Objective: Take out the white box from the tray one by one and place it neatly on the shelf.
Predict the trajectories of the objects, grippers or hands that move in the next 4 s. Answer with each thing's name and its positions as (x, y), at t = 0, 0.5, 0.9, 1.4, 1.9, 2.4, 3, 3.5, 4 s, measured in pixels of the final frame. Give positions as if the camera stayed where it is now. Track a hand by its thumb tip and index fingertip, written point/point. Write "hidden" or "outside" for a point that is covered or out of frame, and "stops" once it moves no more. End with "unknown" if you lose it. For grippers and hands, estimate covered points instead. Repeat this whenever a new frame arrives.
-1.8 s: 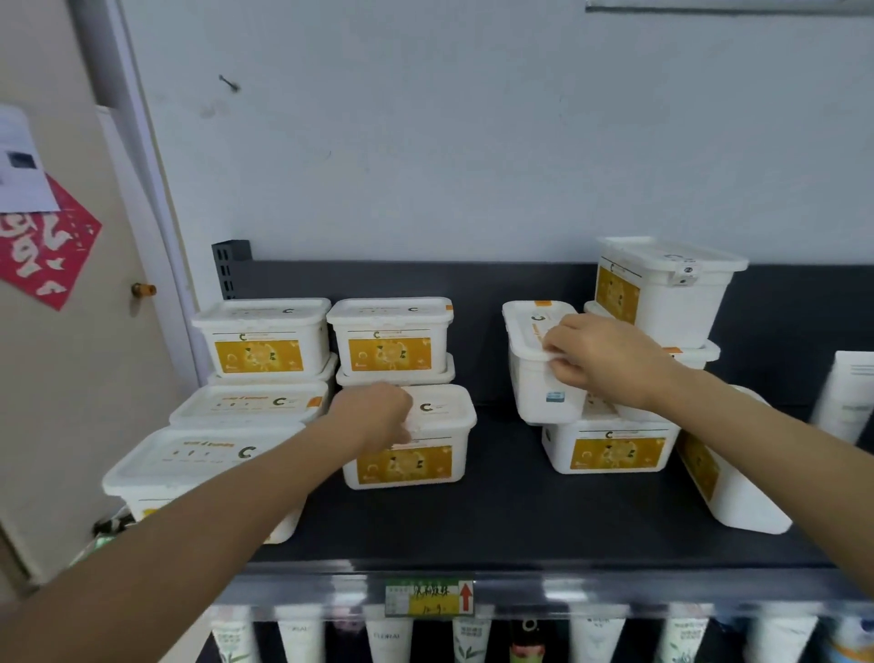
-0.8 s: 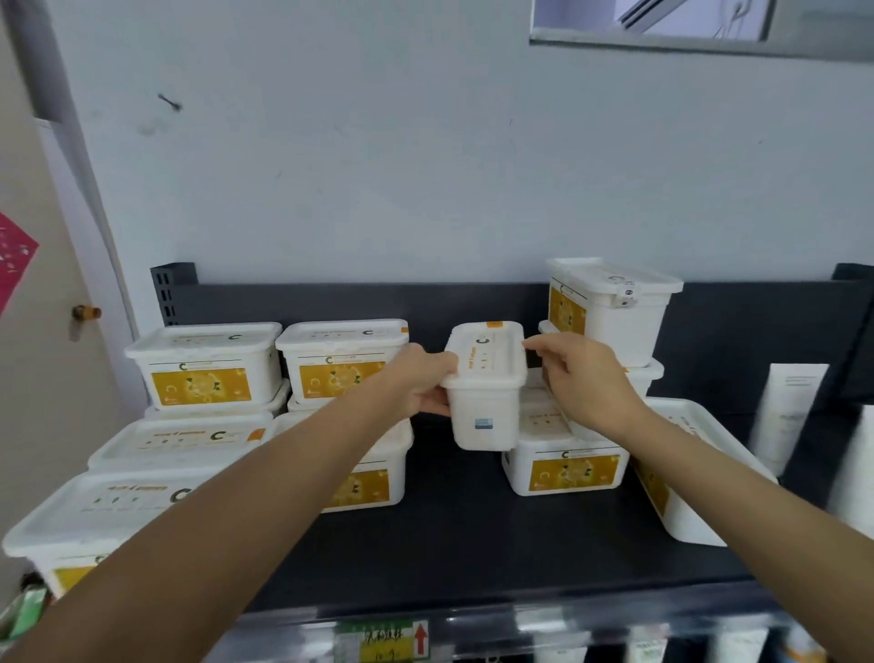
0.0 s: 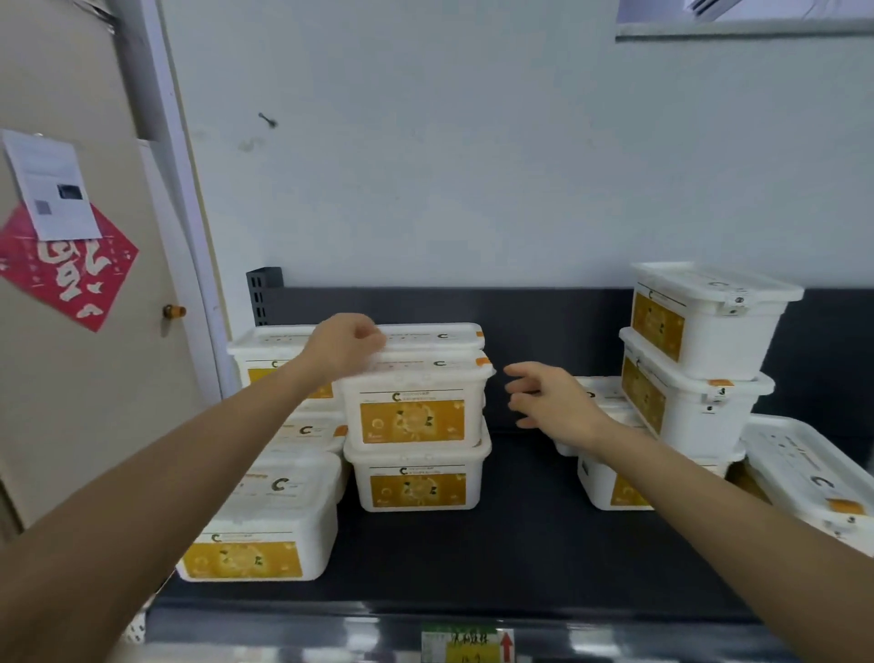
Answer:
white lidded box with yellow label: (710, 319) (710, 319) (710, 319) (708, 314) (698, 316) (577, 267) (248, 340) (268, 393) (258, 404)
left hand: (384, 334)/(379, 346) (407, 396)/(416, 359) (534, 321)/(524, 302) (619, 299)/(610, 279) (651, 310)/(653, 290) (546, 250)/(519, 234) (213, 332)/(180, 316) (224, 389)/(200, 394) (212, 387)/(217, 379)
right hand: (514, 398)/(506, 365) (505, 400)/(481, 387) (633, 319)/(612, 294) (758, 290)/(785, 276) (767, 290)/(749, 284) (660, 218)/(652, 220) (322, 312)/(324, 304) (329, 359)/(333, 355) (294, 377)/(300, 373)

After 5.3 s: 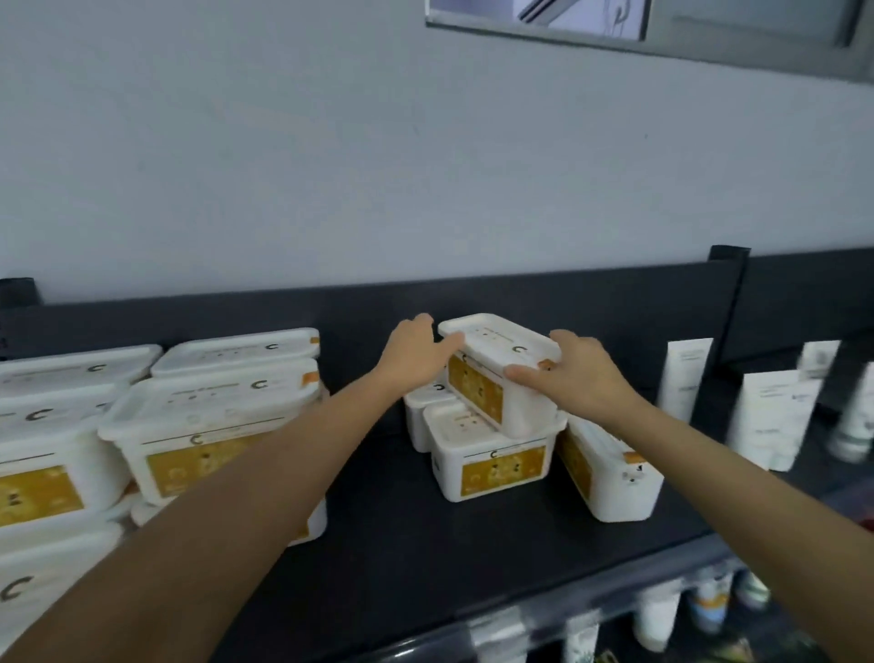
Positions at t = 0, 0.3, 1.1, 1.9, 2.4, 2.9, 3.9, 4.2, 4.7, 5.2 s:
white lidded box with yellow label: (498, 372) (501, 371) (460, 355) (461, 352) (390, 365) stops
white lidded box with printed label: (425, 413) (425, 413) (425, 413) (425, 413) (420, 420) (396, 430) (396, 408) stops
white lidded box with yellow label: (493, 452) (493, 452) (493, 452) (493, 452) (493, 452) (493, 452) (432, 463) (418, 464) stops
white lidded box with yellow label: (610, 469) (610, 469) (610, 469) (610, 469) (610, 469) (610, 469) (610, 469) (610, 469) (621, 454) (621, 455)
left hand: (462, 330)/(435, 320) (469, 323)/(458, 340) (415, 332)/(424, 344) (420, 348)/(432, 355) (425, 421)/(422, 397) (385, 455)/(383, 432) (403, 464)/(397, 455) (378, 467)/(386, 453) (536, 438)/(532, 425) (556, 432)/(526, 412)
right hand: (501, 367)/(539, 356) (516, 364)/(544, 321) (505, 322)/(512, 322) (515, 314)/(509, 330) (490, 344)/(486, 363) (455, 351)/(450, 370) (457, 456)/(440, 422) (443, 465)/(434, 433) (581, 449)/(615, 433) (646, 443)/(653, 425)

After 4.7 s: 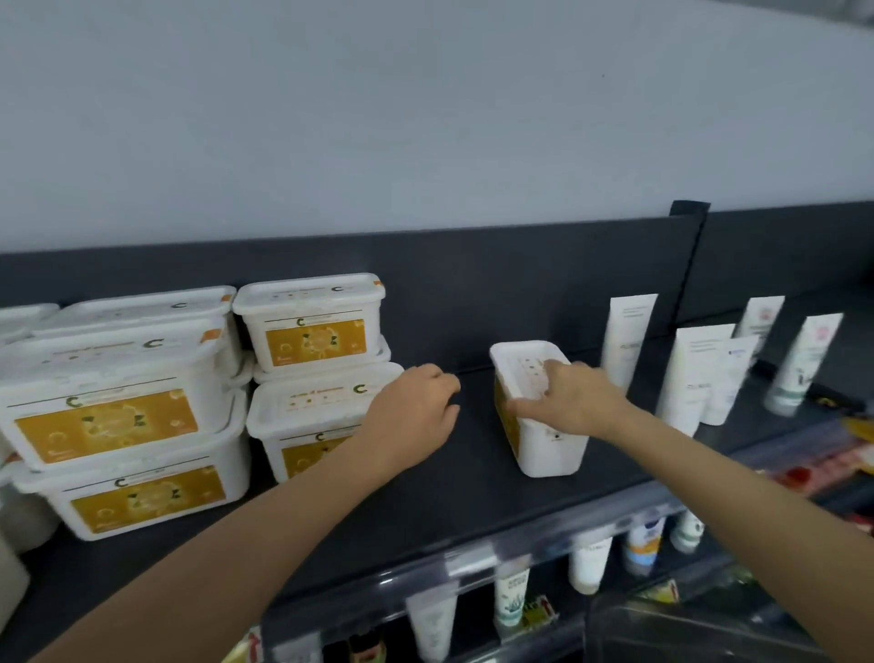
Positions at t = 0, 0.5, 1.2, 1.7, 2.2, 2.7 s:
white lidded box with yellow label: (539, 410) (540, 411) (536, 443) (182, 616) (50, 620) (20, 614)
left hand: (458, 396)/(458, 383) (483, 390)/(458, 371) (475, 390)/(447, 366) (152, 544)/(140, 471) (33, 581)/(34, 500) (71, 518)/(89, 456)
right hand: (507, 407)/(547, 390) (571, 399)/(582, 382) (594, 370)/(606, 377) (367, 461)/(363, 453) (266, 496)/(264, 468) (211, 499)/(216, 487)

